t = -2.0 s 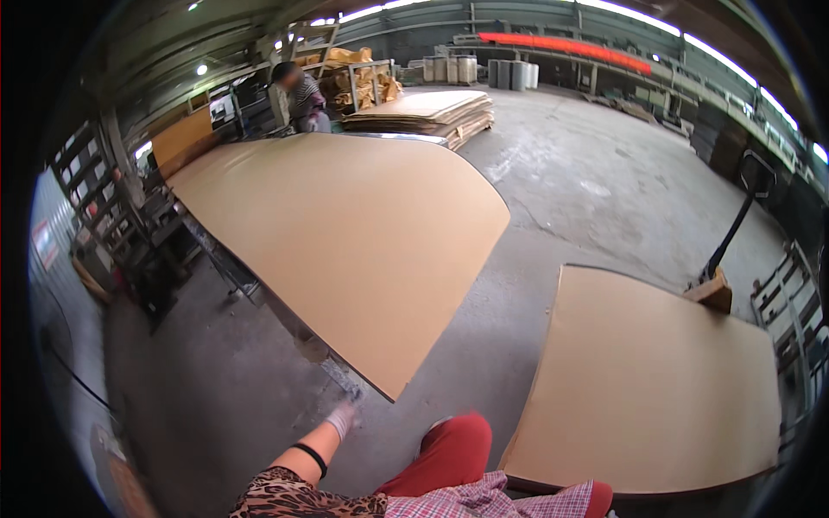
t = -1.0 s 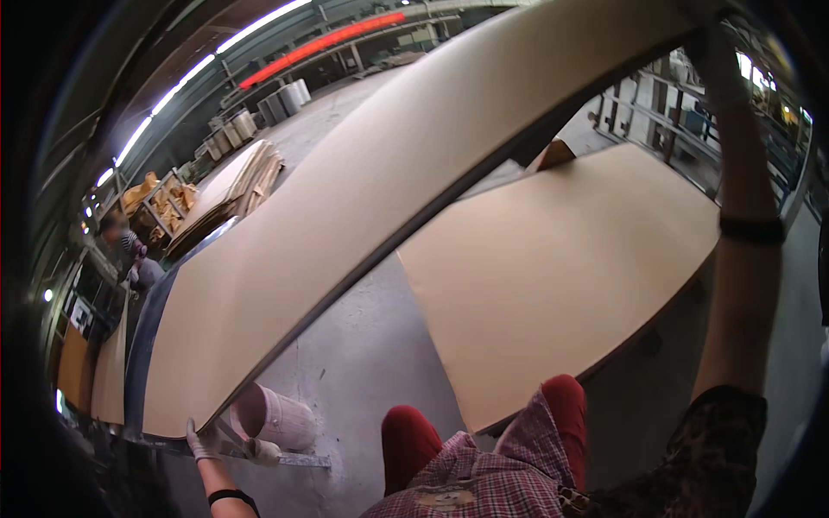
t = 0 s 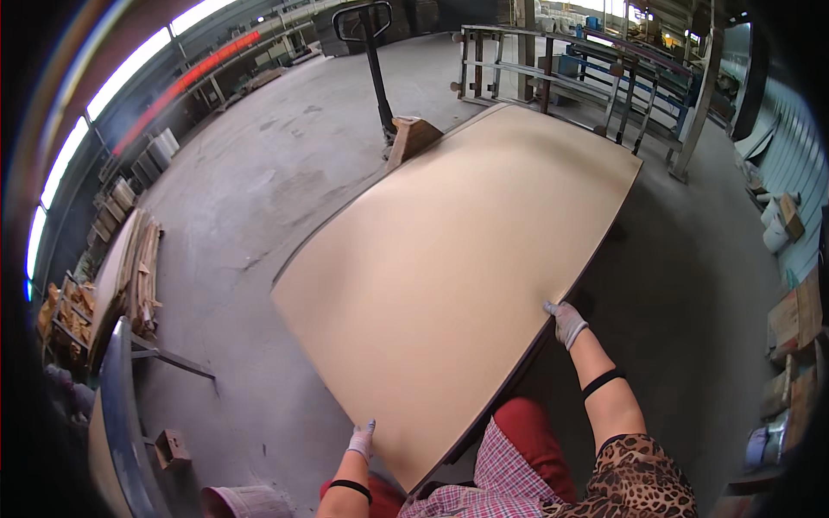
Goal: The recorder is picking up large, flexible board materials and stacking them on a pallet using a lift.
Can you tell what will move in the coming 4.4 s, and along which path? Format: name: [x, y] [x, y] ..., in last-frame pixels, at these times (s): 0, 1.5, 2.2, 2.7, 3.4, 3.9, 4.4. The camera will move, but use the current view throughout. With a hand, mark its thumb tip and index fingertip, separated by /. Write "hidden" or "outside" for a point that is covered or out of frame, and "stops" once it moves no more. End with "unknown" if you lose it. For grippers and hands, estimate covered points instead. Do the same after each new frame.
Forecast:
large tan flexible board: [453, 265] [302, 409] [302, 409] [302, 409] [302, 409] hidden hidden
large tan flexible board: [104, 460] [104, 460] hidden [124, 467] [346, 317] [403, 303] [429, 266]
left hand: [375, 420]/[359, 430] [306, 467]/[308, 461] outside [180, 483]/[183, 474] outside [316, 474]/[315, 474] [343, 411]/[334, 400]
right hand: [544, 303]/[544, 304] [540, 336]/[542, 333] [395, 405]/[392, 400] [232, 301]/[226, 283] [586, 196]/[562, 194] [529, 312]/[526, 312] [515, 340]/[515, 338]

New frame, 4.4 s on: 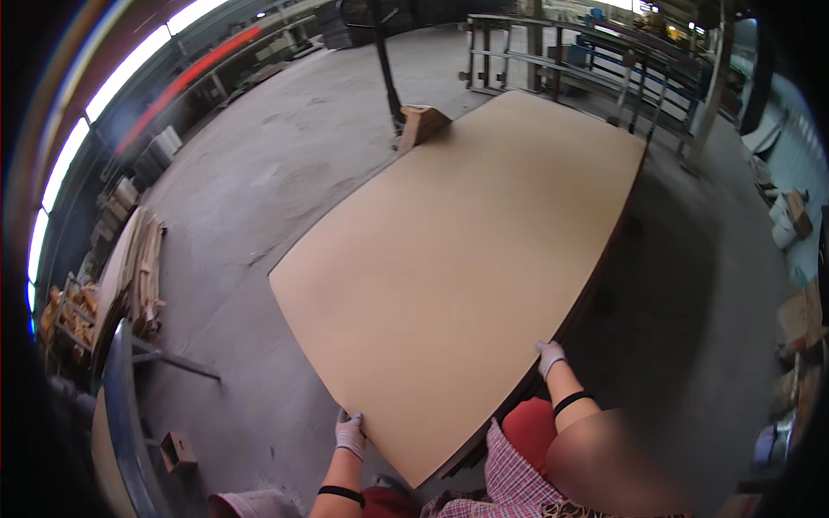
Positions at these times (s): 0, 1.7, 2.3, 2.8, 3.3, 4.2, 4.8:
large tan flexible board: [460, 265] outside outside outside outside hidden hidden
large tan flexible board: [106, 460] [106, 460] [135, 507] [151, 366] [364, 320] [463, 269] [467, 270]
left hand: [357, 416]/[346, 404] outside [234, 466]/[241, 455] outside outside [359, 439]/[355, 434] [389, 436]/[384, 434]
right hand: [535, 337]/[535, 335] [555, 355]/[556, 359] [323, 478]/[313, 465] [320, 22]/outside [619, 209]/[581, 207] [564, 291]/[574, 291] [547, 343]/[556, 342]

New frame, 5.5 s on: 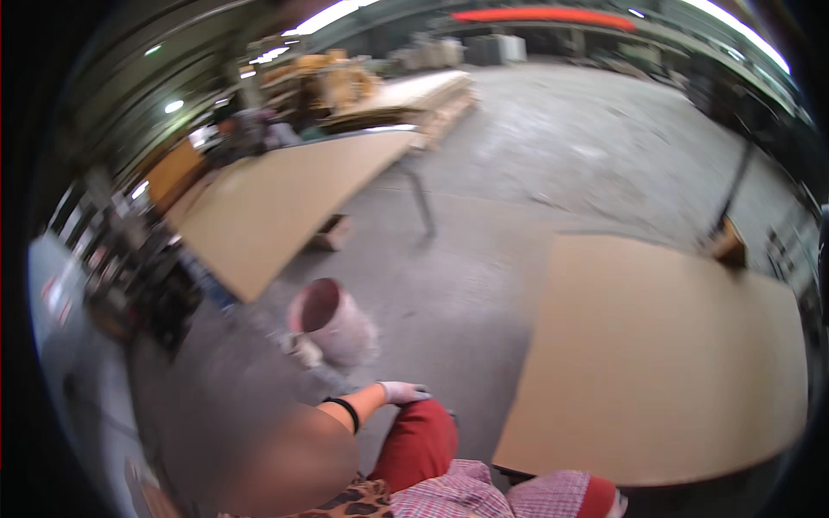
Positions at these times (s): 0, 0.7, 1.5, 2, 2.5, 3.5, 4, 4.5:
large tan flexible board: [285, 201] [285, 201] [422, 222] [672, 346] [679, 377] [680, 384] [696, 372] [696, 372]
left hand: [424, 405]/[429, 397] [299, 362]/[316, 362] [279, 283]/[294, 283] [438, 449]/[453, 446] [447, 370]/[435, 361] [507, 421]/[507, 411] [479, 368]/[473, 352] [301, 357]/[317, 357]
right hand: [606, 485]/[609, 485] [654, 444]/[657, 442] [780, 235]/[773, 213] [777, 452]/[776, 433] [680, 454]/[678, 452] [636, 486]/[635, 487] [643, 499]/[651, 498] [684, 488]/[678, 476]

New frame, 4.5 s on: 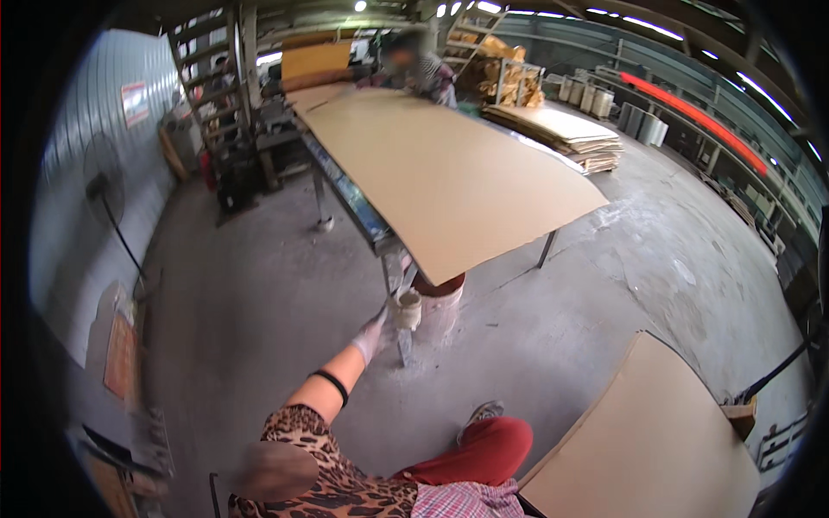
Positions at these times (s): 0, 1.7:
large tan flexible board: [447, 168] [662, 346]
left hand: [387, 308]/[396, 315] [433, 241]/[442, 251]

